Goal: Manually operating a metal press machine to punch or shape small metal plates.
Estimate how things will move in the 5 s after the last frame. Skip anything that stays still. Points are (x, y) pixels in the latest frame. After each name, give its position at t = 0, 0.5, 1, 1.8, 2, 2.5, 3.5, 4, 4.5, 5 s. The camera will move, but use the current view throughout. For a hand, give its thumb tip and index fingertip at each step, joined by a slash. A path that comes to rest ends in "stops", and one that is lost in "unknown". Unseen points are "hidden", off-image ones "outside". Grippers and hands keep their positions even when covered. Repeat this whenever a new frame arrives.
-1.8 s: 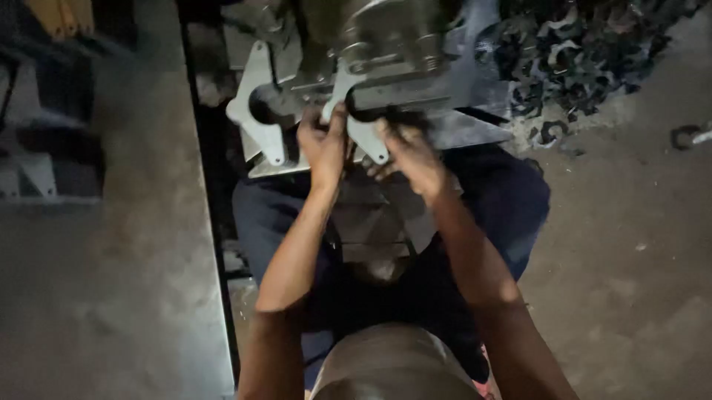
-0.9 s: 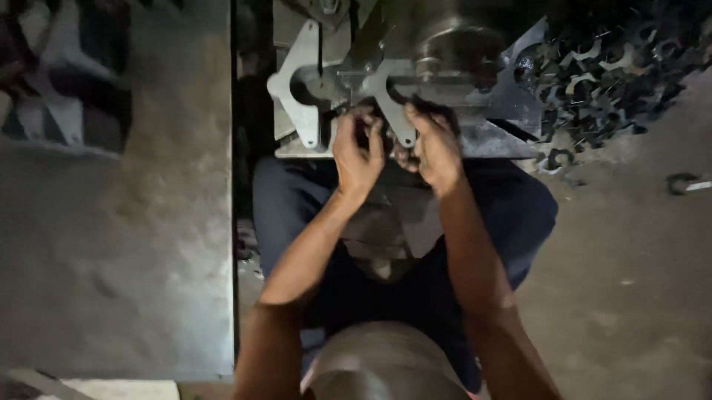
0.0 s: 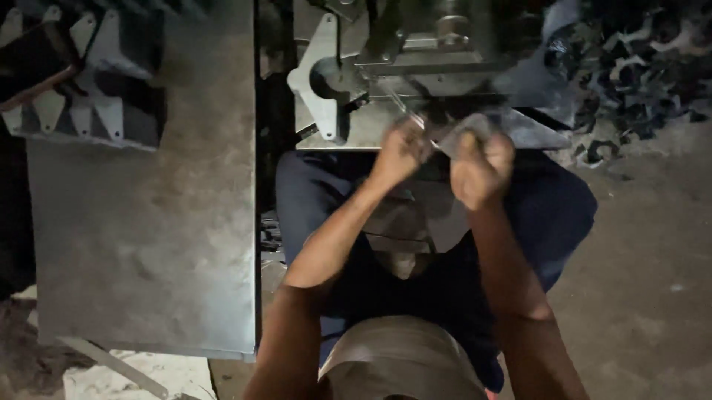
grey notched metal plate: (451, 131) (266, 287) (272, 296) (282, 285) (279, 296) (285, 279) (310, 287) (453, 62) (478, 54) (477, 52)
left hand: (423, 138)/(430, 135) (367, 224)/(370, 208) (318, 230)/(330, 222) (344, 294)/(358, 294) (353, 295)/(368, 296) (374, 304)/(392, 309) (442, 176)/(459, 176) (449, 182)/(462, 177) (453, 200)/(461, 198) (445, 199)/(451, 197)
right hand: (454, 138)/(452, 138) (295, 264)/(284, 287) (291, 285)/(288, 283) (290, 283)/(291, 295) (294, 305)/(288, 317) (288, 261)/(288, 277) (320, 270)/(312, 277) (442, 120)/(439, 96) (466, 96)/(468, 75) (460, 99)/(458, 75)

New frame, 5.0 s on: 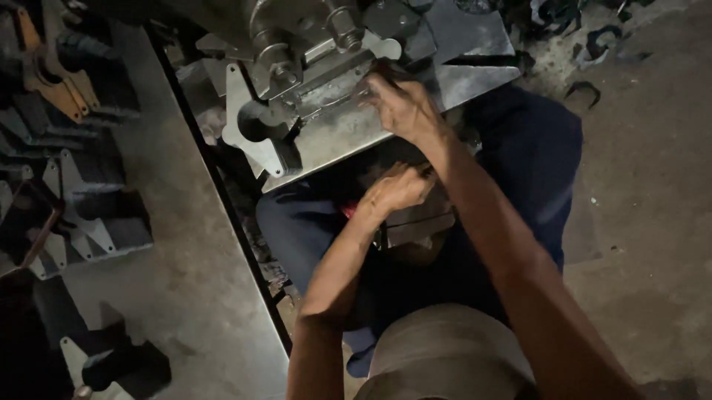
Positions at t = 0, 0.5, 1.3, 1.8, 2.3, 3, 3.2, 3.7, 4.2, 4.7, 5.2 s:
grey notched metal plate: (369, 47) (372, 42) (365, 74) hidden hidden hidden hidden hidden hidden hidden hidden
grey notched metal plate: (235, 129) (235, 129) (229, 126) (237, 121) (328, 110) (322, 102) (319, 94) (345, 126) (357, 56) (358, 57) hidden
left hand: (426, 185)/(431, 179) (427, 187)/(433, 182) (234, 136)/(215, 136) (219, 141)/(213, 147) (309, 125)/(317, 133) (301, 134)/(304, 134) (313, 142)/(293, 131) (304, 132)/(304, 128) (328, 141)/(325, 131) (220, 137)/(200, 154) (218, 145)/(223, 147)
right hand: (379, 95)/(362, 77) (379, 90)/(368, 70) (351, 112)/(379, 55) (448, 44)/(453, 32) (337, 144)/(337, 153) (324, 118)/(334, 132) (349, 113)/(321, 158) (366, 126)/(354, 128) (358, 113)/(343, 99) (361, 105)/(346, 91) (358, 93)/(361, 67)

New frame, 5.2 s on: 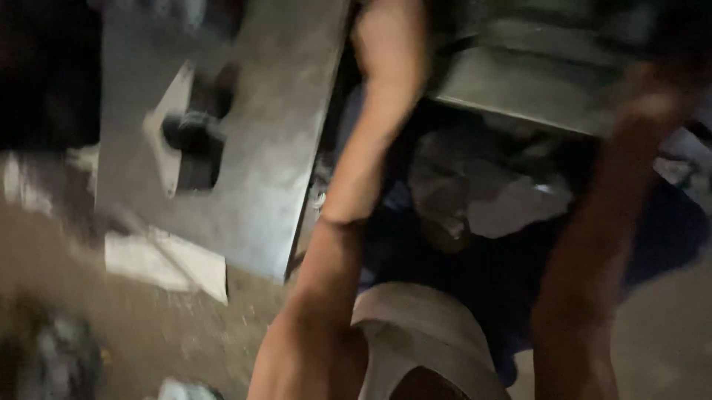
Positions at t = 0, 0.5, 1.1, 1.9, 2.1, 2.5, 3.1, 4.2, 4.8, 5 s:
grey notched metal plate: hidden hidden (519, 46) (503, 21) (500, 29) (547, 35) (578, 23) (562, 29) (599, 48) (620, 52)
grey notched metal plate: hidden (395, 22) (395, 22) (395, 22) (395, 22) (395, 22) (395, 22) (395, 22) (396, 24) (416, 34)
left hand: (404, 12)/(406, 18) (524, 58)/(519, 42) (520, 35)/(507, 53) (480, 47)/(475, 36) (477, 53)/(475, 41) (524, 59)/(538, 21) (504, 82)/(512, 72) (389, 13)/(364, 0) (389, 13)/(359, 21) (417, 35)/(407, 43)
right hand: (560, 63)/(584, 39) (507, 85)/(509, 85) (538, 79)/(543, 81) (525, 50)/(516, 78) (525, 56)/(513, 75) (603, 66)/(567, 73) (542, 95)/(544, 69) (529, 78)/(531, 54) (553, 70)/(616, 26) (605, 72)/(635, 40)

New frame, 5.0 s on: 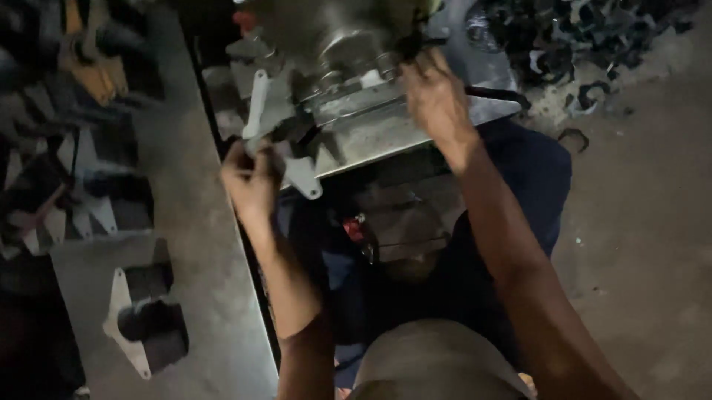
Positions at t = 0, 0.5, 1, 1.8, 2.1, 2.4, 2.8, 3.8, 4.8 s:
grey notched metal plate: (261, 142) (348, 140) (330, 114) (352, 102) (369, 115) (370, 100) (382, 83) (400, 74) hidden
grey notched metal plate: hidden (254, 144) (254, 144) (254, 144) (254, 144) (254, 144) (254, 144) (316, 143) (327, 118)
left hand: (265, 141)/(265, 149) (350, 136)/(351, 140) (337, 121)/(346, 135) (352, 123)/(341, 104) (332, 119)/(334, 119) (370, 133)/(371, 123) (307, 141)/(302, 135) (308, 143)/(307, 151) (325, 133)/(328, 144)
right hand: (405, 85)/(402, 59) (462, 74)/(448, 88) (359, 123)/(358, 141) (394, 94)/(381, 118) (407, 98)/(391, 94) (382, 139)/(377, 137) (392, 122)/(373, 104) (423, 78)/(423, 67) (352, 121)/(354, 133)

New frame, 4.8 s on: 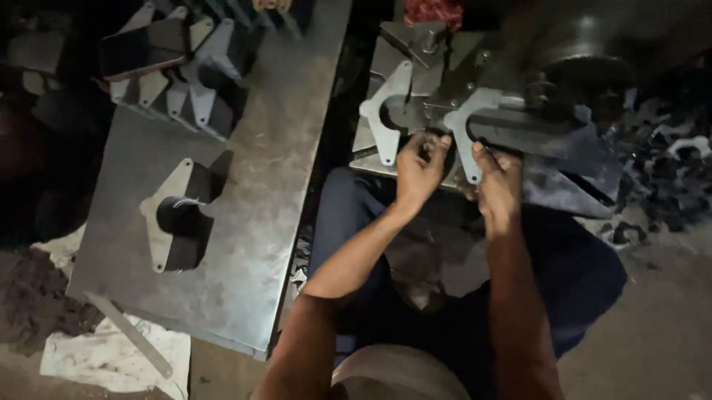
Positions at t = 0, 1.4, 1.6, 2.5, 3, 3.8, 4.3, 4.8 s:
grey notched metal plate: (459, 124) (523, 116) (536, 126) (531, 128) (540, 129) hidden hidden hidden
grey notched metal plate: (373, 110) (373, 110) (373, 110) (382, 94) (381, 101) (461, 121) (465, 120) (486, 135)
left hand: (448, 135)/(440, 145) (472, 157)/(481, 154) (466, 153)/(471, 147) (390, 91)/(371, 92) (394, 110)/(380, 98) (461, 109)/(453, 125) (457, 142)/(454, 132) (464, 121)/(468, 117)
right hand: (477, 141)/(470, 151) (505, 150)/(501, 146) (508, 151)/(500, 145) (522, 141)/(532, 123) (570, 147)/(559, 141) (479, 143)/(467, 163) (494, 138)/(475, 154) (516, 148)/(506, 142)

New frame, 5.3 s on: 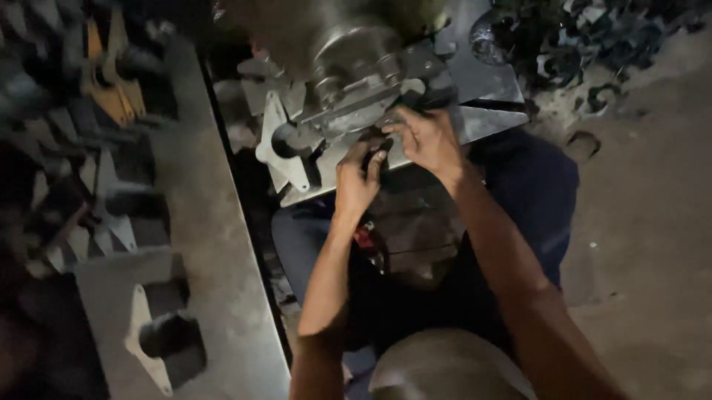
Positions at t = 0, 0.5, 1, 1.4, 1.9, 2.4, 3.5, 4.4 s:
grey notched metal plate: (267, 147) (267, 147) (262, 142) (328, 147) (341, 120) (338, 119) (380, 94) (386, 115)
left hand: (381, 152)/(381, 141) (269, 141)/(243, 143) (271, 146)/(253, 155) (327, 151)/(324, 156) (341, 114)/(341, 128) (338, 142)/(334, 144) (366, 143)/(374, 139) (364, 151)/(367, 145)
right hand: (404, 124)/(392, 112) (396, 126)/(388, 116) (393, 100)/(408, 72) (491, 60)/(486, 60) (367, 133)/(365, 143) (365, 131)/(365, 141) (380, 142)/(370, 133) (390, 131)/(411, 87)

